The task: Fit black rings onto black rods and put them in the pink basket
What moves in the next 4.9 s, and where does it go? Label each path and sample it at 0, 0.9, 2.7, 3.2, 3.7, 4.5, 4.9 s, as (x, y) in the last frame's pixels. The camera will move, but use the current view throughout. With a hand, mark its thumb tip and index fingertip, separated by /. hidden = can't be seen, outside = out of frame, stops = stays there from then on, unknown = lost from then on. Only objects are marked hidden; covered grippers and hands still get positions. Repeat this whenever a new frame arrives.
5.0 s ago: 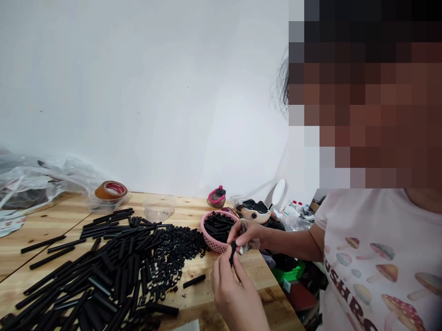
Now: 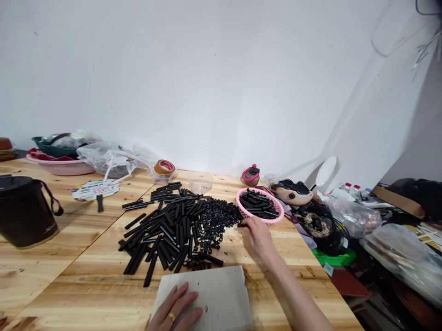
black rod: (213, 260) hidden (222, 249) (228, 259) (230, 265) hidden hidden
left hand: (192, 327)/(201, 308) (213, 250)/(216, 255) (214, 240)/(214, 232) (231, 268)/(235, 265) unknown
right hand: (247, 227)/(242, 224) (226, 246)/(221, 246) (216, 255)/(215, 248) (222, 266)/(224, 272) (228, 273)/(232, 280) (220, 249)/(217, 247) (223, 243)/(219, 245)

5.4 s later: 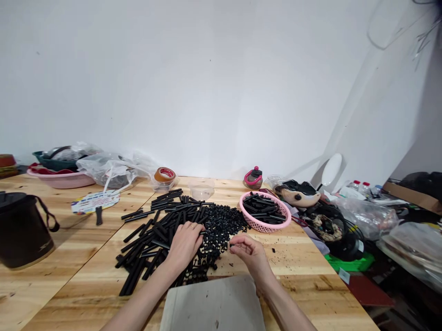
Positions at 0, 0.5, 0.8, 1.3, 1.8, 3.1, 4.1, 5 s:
small black ring: (230, 244) (230, 248) (229, 249) (227, 251) (227, 254) (225, 252) stops
left hand: (202, 235)/(207, 234) (224, 256)/(228, 249) (223, 256)/(225, 251) (222, 254)/(224, 252) (220, 258)/(225, 256) (224, 253)/(226, 255) stops
right hand: (231, 249)/(231, 244) (230, 252)/(234, 242) (229, 253)/(232, 243) (229, 254)/(232, 244) (228, 257)/(231, 250) (230, 254)/(227, 252) (231, 254)/(225, 256) (229, 254)/(222, 249)

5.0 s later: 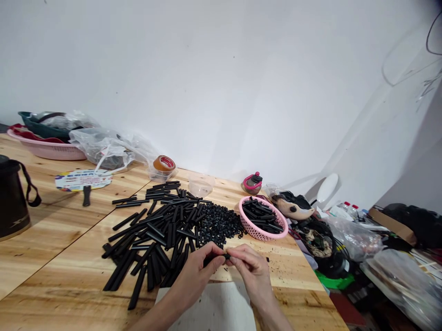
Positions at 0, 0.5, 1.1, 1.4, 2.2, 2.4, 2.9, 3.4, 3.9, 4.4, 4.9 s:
black rod: (214, 258) (214, 258) (216, 259) (216, 259) (219, 262) (220, 261) (218, 266) (217, 272) (216, 279) (214, 285) (211, 269)
left hand: (226, 256)/(228, 261) (227, 257)/(226, 262) (226, 255)/(225, 266) (225, 252)/(223, 264) (224, 252)/(220, 265) (224, 251)/(222, 264) (225, 253)/(220, 266) (225, 258)/(217, 270) (229, 267)/(217, 278) (227, 272)/(215, 280) (219, 263)/(213, 265)
right hand: (233, 259)/(227, 253) (232, 260)/(227, 256) (230, 259)/(225, 256) (229, 257)/(222, 253) (228, 258)/(222, 257) (229, 258)/(223, 258) (228, 259)/(225, 263) (225, 270)/(224, 272) (221, 285)/(228, 275) (219, 292)/(226, 279) (224, 261)/(218, 263)

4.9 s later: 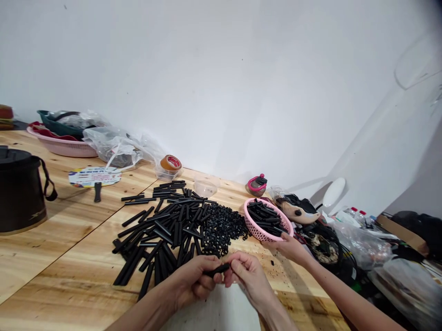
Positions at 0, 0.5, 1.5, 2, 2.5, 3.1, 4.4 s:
black rod: (218, 269) (218, 269) (221, 275) (228, 254) (237, 274) (232, 297) (233, 284)
left hand: (225, 263)/(219, 266) (227, 264)/(223, 266) (231, 266)/(222, 274) (232, 262)/(228, 265) (243, 287)/(240, 297) (228, 302)/(231, 310) (232, 306)/(232, 307)
right hand: (230, 262)/(224, 264) (230, 261)/(225, 261) (235, 269)/(230, 277) (230, 266)/(227, 271) (231, 281)/(230, 275) (226, 306)/(222, 300) (239, 273)/(230, 278)

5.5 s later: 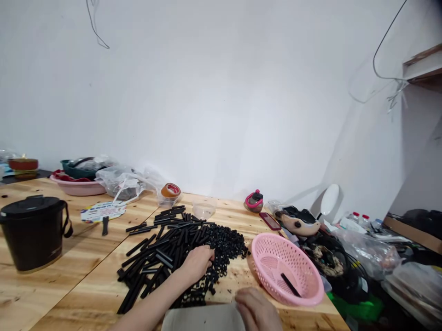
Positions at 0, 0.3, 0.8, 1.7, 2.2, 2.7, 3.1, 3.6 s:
black rod: hidden hidden hidden (231, 264) (227, 271) (226, 276) stops
small black ring: hidden (194, 244) (170, 177) (215, 264) (215, 270) stops
left hand: (210, 266)/(214, 266) (198, 245)/(197, 247) (170, 181)/(180, 184) (215, 267)/(215, 262) (215, 272)/(217, 266) (214, 277)/(215, 270) stops
right hand: (241, 302)/(233, 303) (218, 276)/(212, 276) (197, 258)/(194, 259) (231, 265)/(235, 262) (226, 270)/(229, 271) (223, 279)/(231, 276) (223, 278)/(228, 274) (224, 276)/(226, 274)

